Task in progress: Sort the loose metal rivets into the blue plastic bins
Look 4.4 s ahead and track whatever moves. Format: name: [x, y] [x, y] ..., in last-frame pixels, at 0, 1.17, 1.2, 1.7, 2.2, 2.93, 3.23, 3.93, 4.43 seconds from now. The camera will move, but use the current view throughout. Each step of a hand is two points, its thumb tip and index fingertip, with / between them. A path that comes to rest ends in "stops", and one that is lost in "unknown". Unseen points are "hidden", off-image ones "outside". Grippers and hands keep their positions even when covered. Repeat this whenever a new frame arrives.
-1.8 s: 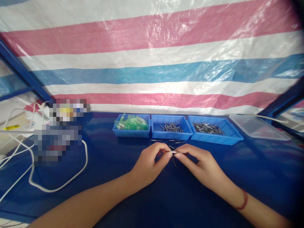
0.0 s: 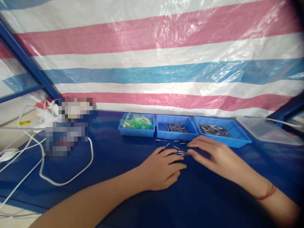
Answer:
silver metal rivet: hidden [179, 150] [179, 150] [180, 152] [177, 151] [180, 151] [207, 128] hidden hidden
left hand: [180, 173]/[188, 169] [177, 163]/[179, 159] [178, 163]/[178, 158] [180, 163]/[178, 161] [174, 150]/[175, 152] [175, 153]/[177, 155] [176, 161]/[179, 152] [176, 165]/[182, 161] [173, 160]/[178, 160]
right hand: [193, 152]/[188, 149] [185, 154]/[180, 152] [185, 154]/[180, 152] [185, 153]/[182, 151] [180, 156]/[178, 158] [184, 155]/[183, 155] [214, 132]/[212, 131] [200, 141]/[197, 140] [181, 161]/[176, 159]

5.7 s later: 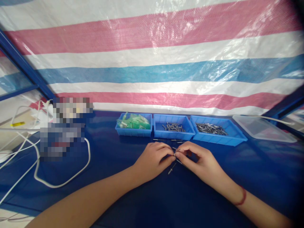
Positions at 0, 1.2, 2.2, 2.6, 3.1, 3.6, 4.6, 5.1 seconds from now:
silver metal rivet: [174, 154] [216, 129] hidden hidden hidden hidden hidden hidden
silver metal rivet: hidden hidden [173, 152] [177, 155] [177, 153] [202, 125] hidden hidden
silver metal rivet: hidden hidden hidden hidden hidden hidden [154, 156] [164, 161]
left hand: [175, 159]/[176, 159] [169, 182]/[169, 156] [171, 151]/[171, 153] [174, 157]/[177, 162] [174, 155]/[173, 157] [173, 175]/[172, 152] [153, 161]/[150, 160] [163, 162]/[159, 159]
right hand: [177, 154]/[178, 156] [219, 128]/[219, 129] [178, 158]/[175, 162] [182, 154]/[181, 156] [183, 154]/[181, 155] [207, 133]/[206, 132] [188, 146]/[186, 144] [175, 164]/[172, 160]

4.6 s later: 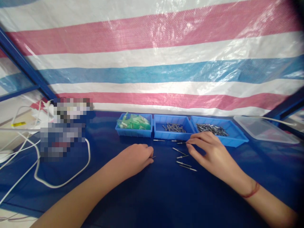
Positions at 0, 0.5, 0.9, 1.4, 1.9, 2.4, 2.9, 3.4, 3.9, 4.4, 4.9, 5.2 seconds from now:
silver metal rivet: [154, 157] [164, 162] [172, 160] [177, 157] [177, 157] [181, 142] hidden hidden hidden hidden hidden hidden
silver metal rivet: [159, 140] [159, 140] [159, 140] [159, 140] [159, 140] [159, 140] [159, 140] [166, 149] [174, 150] [175, 154] stops
left hand: [153, 161]/[150, 160] [163, 162]/[159, 160] [170, 159]/[171, 162] [176, 161]/[178, 161] [177, 162]/[177, 165] [173, 155]/[174, 152] [163, 154]/[165, 145] [163, 150]/[167, 148] [168, 152]/[174, 150] [175, 158]/[180, 153] [178, 162]/[177, 164] [175, 158]/[175, 159]
right hand: [189, 147]/[187, 145] [175, 165]/[173, 161] [175, 165]/[173, 163] [181, 157]/[180, 159] [182, 156]/[180, 157] [189, 148]/[186, 149] [218, 128]/[219, 130] [188, 166]/[181, 148] [182, 156]/[176, 144] [178, 157]/[176, 158] [179, 158]/[179, 160] [181, 157]/[179, 156]

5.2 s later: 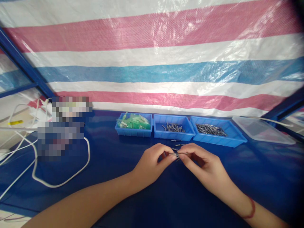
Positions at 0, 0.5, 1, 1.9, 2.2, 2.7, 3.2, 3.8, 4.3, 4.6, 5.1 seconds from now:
silver metal rivet: [177, 154] [211, 121] hidden hidden hidden hidden hidden hidden hidden hidden hidden
silver metal rivet: hidden hidden hidden [174, 156] [175, 154] [178, 157] [178, 157] [202, 126] hidden hidden hidden
silver metal rivet: hidden hidden hidden hidden hidden hidden hidden [181, 161] [181, 161] [175, 158] [174, 156]
left hand: [175, 157]/[175, 158] [181, 170]/[182, 163] [177, 168]/[182, 162] [176, 163]/[177, 156] [174, 158]/[174, 160] [177, 163]/[176, 161] [178, 164]/[177, 166] [177, 162]/[177, 157] [177, 163]/[178, 158] [173, 163]/[176, 158] [173, 163]/[174, 158]
right hand: [181, 157]/[179, 156] [217, 127]/[213, 127] [182, 164]/[176, 149] [180, 160]/[173, 158] [181, 159]/[176, 156] [181, 157]/[180, 159] [181, 159]/[178, 159] [208, 133]/[208, 133] [185, 156]/[182, 146] [183, 159]/[177, 157] [179, 157]/[177, 161]

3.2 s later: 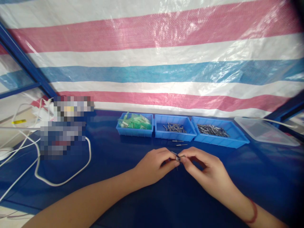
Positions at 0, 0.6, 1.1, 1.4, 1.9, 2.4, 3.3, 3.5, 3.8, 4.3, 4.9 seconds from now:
silver metal rivet: [179, 158] [204, 127] hidden hidden hidden hidden hidden hidden hidden hidden hidden
silver metal rivet: hidden [183, 161] [183, 161] [176, 158] [175, 156] [176, 153] [176, 154] [175, 152] [212, 121] hidden hidden
silver metal rivet: hidden hidden hidden hidden hidden hidden [179, 161] [179, 161] [179, 161] [179, 161] [172, 158]
left hand: [179, 164]/[178, 167] [178, 163]/[178, 157] [178, 163]/[179, 158] [174, 163]/[178, 158] [174, 163]/[175, 159] [173, 156]/[173, 156] [175, 157]/[173, 158] [174, 156]/[173, 156] [174, 157]/[175, 153] [170, 155]/[173, 152] [169, 156]/[174, 154]
right hand: [183, 160]/[180, 160] [210, 133]/[210, 133] [186, 157]/[183, 146] [184, 159]/[178, 157] [180, 157]/[178, 161] [180, 155]/[178, 155] [182, 157]/[180, 157] [184, 155]/[181, 157] [219, 128]/[218, 128] [183, 158]/[180, 152] [178, 162]/[174, 158]

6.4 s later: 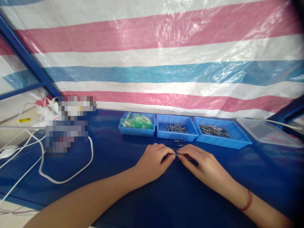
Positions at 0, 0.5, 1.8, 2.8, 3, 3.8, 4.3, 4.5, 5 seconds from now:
silver metal rivet: [180, 160] [180, 160] [180, 160] [178, 158] [178, 158] [177, 154] [178, 153] [187, 142] hidden
left hand: [175, 157]/[175, 157] [178, 161]/[178, 159] [176, 155]/[176, 153] [179, 169]/[185, 163] [176, 162]/[179, 160] [176, 152]/[176, 155] [176, 152]/[176, 153] [174, 152]/[177, 147] [175, 155]/[180, 153]
right hand: [182, 157]/[177, 157] [182, 156]/[180, 156] [183, 154]/[180, 155] [185, 159]/[181, 162] [183, 159]/[179, 163] [180, 159]/[177, 159] [180, 156]/[180, 157] [195, 143]/[193, 144] [194, 141]/[190, 139]

